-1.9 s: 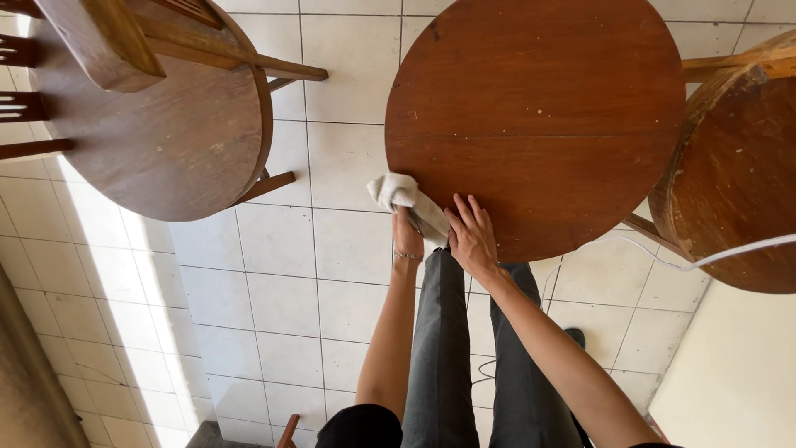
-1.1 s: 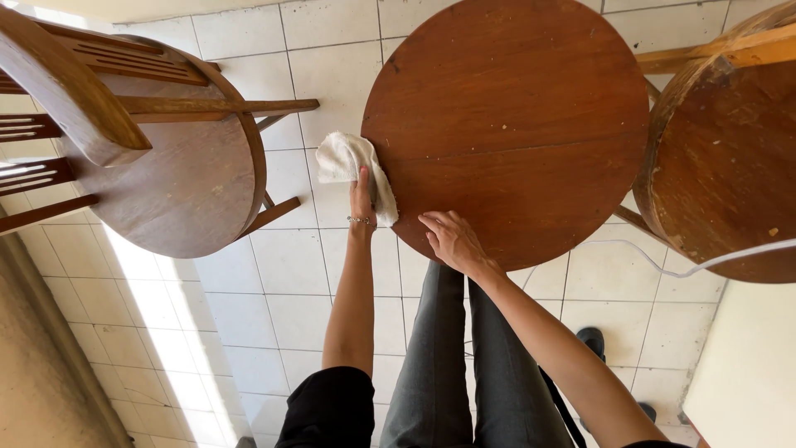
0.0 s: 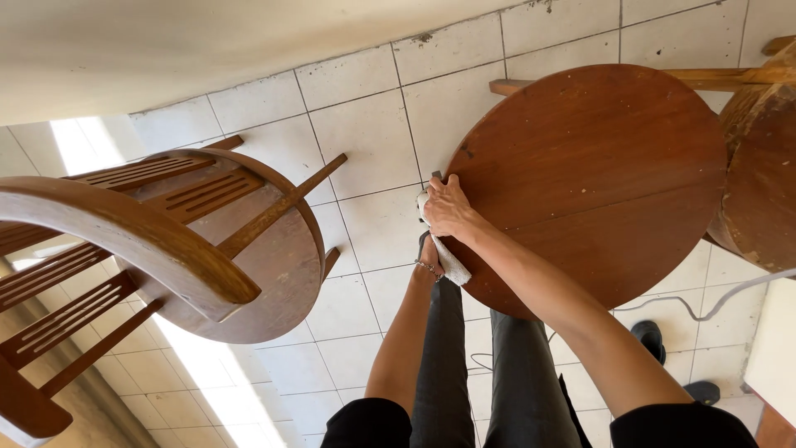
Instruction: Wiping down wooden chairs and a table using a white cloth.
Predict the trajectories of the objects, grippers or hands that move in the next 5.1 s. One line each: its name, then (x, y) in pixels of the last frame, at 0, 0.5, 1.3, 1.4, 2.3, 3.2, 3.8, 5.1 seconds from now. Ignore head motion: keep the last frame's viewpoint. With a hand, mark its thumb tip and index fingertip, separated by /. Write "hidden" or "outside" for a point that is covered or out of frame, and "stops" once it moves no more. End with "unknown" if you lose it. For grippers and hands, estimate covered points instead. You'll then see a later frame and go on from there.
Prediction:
white cloth: (435, 236) (463, 190) (465, 189) (464, 188) (477, 187) (460, 154) (469, 163) (496, 187)
round wooden table: (582, 190) (590, 211) (622, 245) (639, 248) (734, 227) (747, 198) (758, 200) (748, 174)
left hand: (439, 224)/(456, 226) (469, 207)/(468, 194) (475, 197)/(444, 185) (474, 195)/(445, 185) (481, 193)/(455, 171) (464, 154)/(441, 136) (470, 168)/(450, 152) (493, 199)/(483, 166)
right hand: (437, 215)/(443, 214) (493, 236)/(494, 207) (478, 228)/(493, 217) (475, 228)/(493, 213) (499, 245)/(513, 218) (501, 247)/(505, 220) (499, 247)/(503, 221) (511, 244)/(517, 218)

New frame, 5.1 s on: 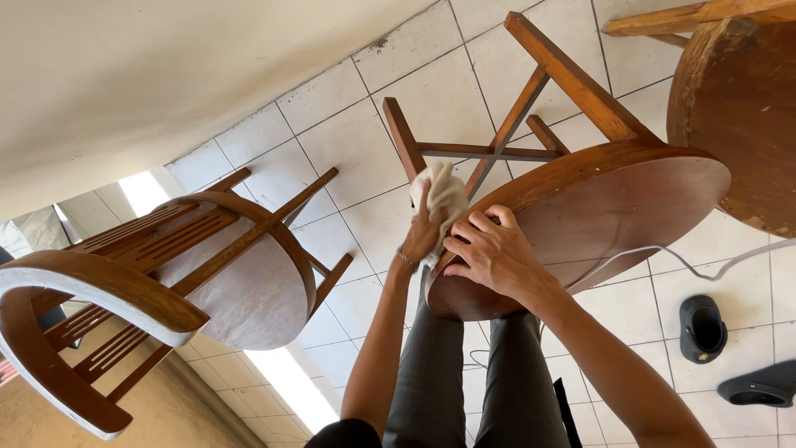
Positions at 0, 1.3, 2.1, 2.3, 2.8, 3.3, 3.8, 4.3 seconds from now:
white cloth: (443, 197) (480, 192) (518, 112) (543, 115) (539, 116) (498, 80) (573, 131) (557, 117)
round wooden table: (578, 231) (563, 249) (592, 221) (592, 214) (584, 189) (587, 189) (581, 202) (584, 210)
left hand: (442, 211)/(425, 178) (467, 225)/(469, 231) (516, 135)/(526, 127) (553, 137)/(547, 122) (544, 133)/(522, 97) (486, 81)/(473, 69) (585, 128)/(579, 125) (589, 124)/(585, 130)
right hand: (445, 272)/(449, 242) (599, 196)/(651, 130) (549, 183)/(579, 115) (550, 183)/(581, 114) (580, 172)/(601, 113) (581, 175)/(604, 115) (586, 176)/(610, 120) (575, 176)/(602, 116)

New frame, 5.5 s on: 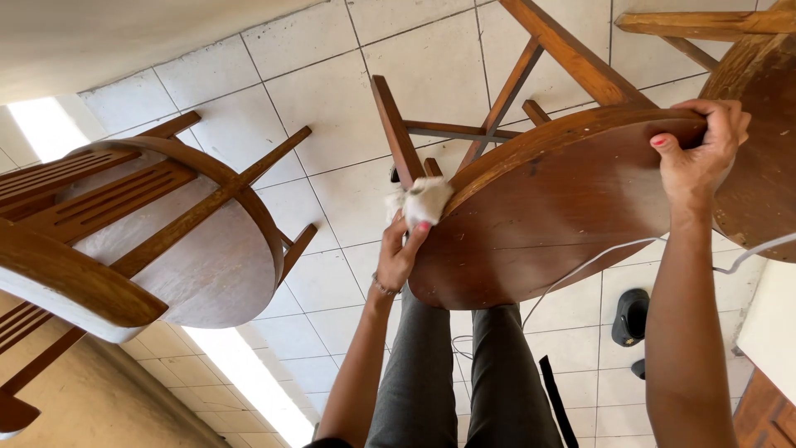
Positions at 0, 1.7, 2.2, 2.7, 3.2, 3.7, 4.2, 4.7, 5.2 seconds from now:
white cloth: (422, 202) (322, 245) (381, 282) (391, 261) (333, 241) (319, 216) (444, 224) (470, 262) (496, 269)
round wooden table: (562, 209) (418, 148) (444, 182) stops
left hand: (419, 223)/(427, 223) (341, 251)/(339, 242) (367, 276)/(383, 271) (430, 275)/(423, 255) (359, 243)/(319, 255) (340, 223)/(329, 216) (490, 250)/(472, 232) (486, 263)/(457, 243) (520, 293)/(514, 267)

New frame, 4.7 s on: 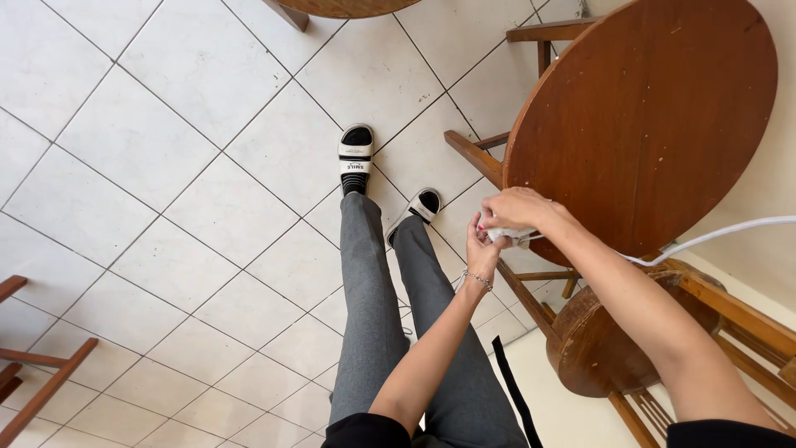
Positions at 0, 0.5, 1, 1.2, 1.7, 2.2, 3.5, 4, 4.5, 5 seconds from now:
white cloth: (505, 234) (535, 250) (549, 232) (548, 225) (544, 219) (563, 205) (537, 167) (529, 178) (548, 198) (559, 203)
left hand: (508, 243)/(478, 216) (553, 275)/(546, 256) (559, 252)/(553, 236) (563, 242)/(558, 227) (555, 194)/(521, 185) (567, 189)/(532, 206) (566, 165)/(549, 188) (557, 182)/(567, 195) (563, 196)/(555, 215) (581, 204)/(587, 212)
right hand: (486, 222)/(496, 214) (446, 76)/(441, 60) (714, 362)/(726, 323) (659, 385)/(682, 356) (547, 258)/(532, 222) (536, 232)/(524, 205) (526, 195)/(527, 182) (530, 188)/(525, 181) (538, 208)/(531, 198) (544, 204)/(549, 201)

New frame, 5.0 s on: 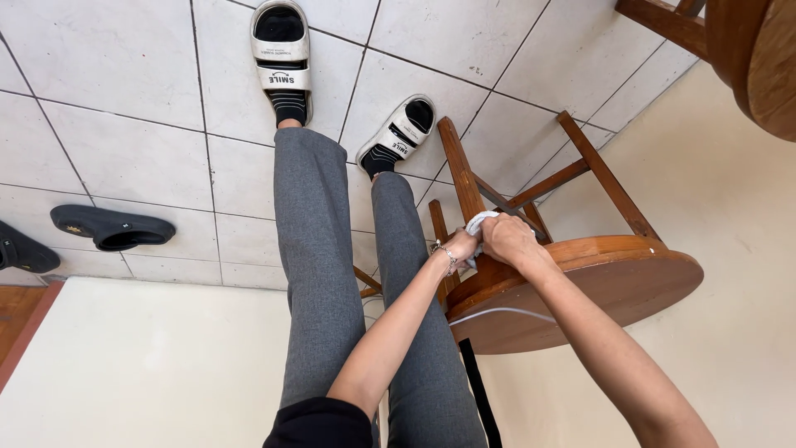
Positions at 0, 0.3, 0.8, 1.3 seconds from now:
white cloth: (480, 227) (495, 236) (485, 236) (555, 202)
left hand: (481, 235)/(469, 237) (496, 244)/(458, 213) (490, 250)/(464, 232) (554, 230)/(540, 213)
right hand: (494, 232)/(493, 230) (520, 248)/(506, 241) (505, 235)/(509, 243) (570, 210)/(564, 222)

